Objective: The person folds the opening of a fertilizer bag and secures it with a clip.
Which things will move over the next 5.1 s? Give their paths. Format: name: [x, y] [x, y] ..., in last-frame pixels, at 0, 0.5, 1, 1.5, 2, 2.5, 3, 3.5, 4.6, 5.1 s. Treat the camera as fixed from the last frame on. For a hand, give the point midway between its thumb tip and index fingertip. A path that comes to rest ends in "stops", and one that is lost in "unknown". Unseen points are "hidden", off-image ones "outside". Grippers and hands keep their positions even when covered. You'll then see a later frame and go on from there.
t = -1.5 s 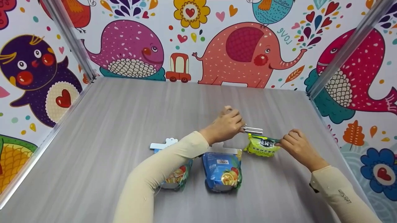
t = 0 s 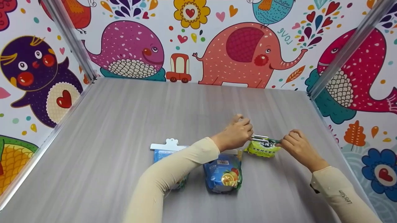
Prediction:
black piano-key clip: [256, 137] [260, 138] [264, 140] [268, 141] [270, 141] [268, 141] [265, 140] [262, 139] [260, 135] [263, 135]
left hand: [251, 138] [255, 139] [259, 140] [262, 141] [264, 142] [263, 143] [256, 142] stops

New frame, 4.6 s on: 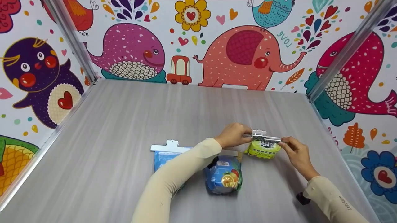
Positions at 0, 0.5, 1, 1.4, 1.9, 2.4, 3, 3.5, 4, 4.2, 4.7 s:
yellow-green fertilizer bag: [264, 149] [268, 153] [271, 159] [273, 166] [275, 171] [276, 176] stops
black piano-key clip: [260, 136] [263, 136] [265, 140] [265, 145] [264, 150] [263, 154] stops
left hand: [251, 141] [253, 143] [258, 147] [256, 151] [257, 155] [255, 158] [251, 159] [251, 160] [250, 160] [252, 162] [252, 164]
right hand: [279, 146] [283, 145] [285, 148] [286, 152] [285, 157] [284, 161] [283, 164] stops

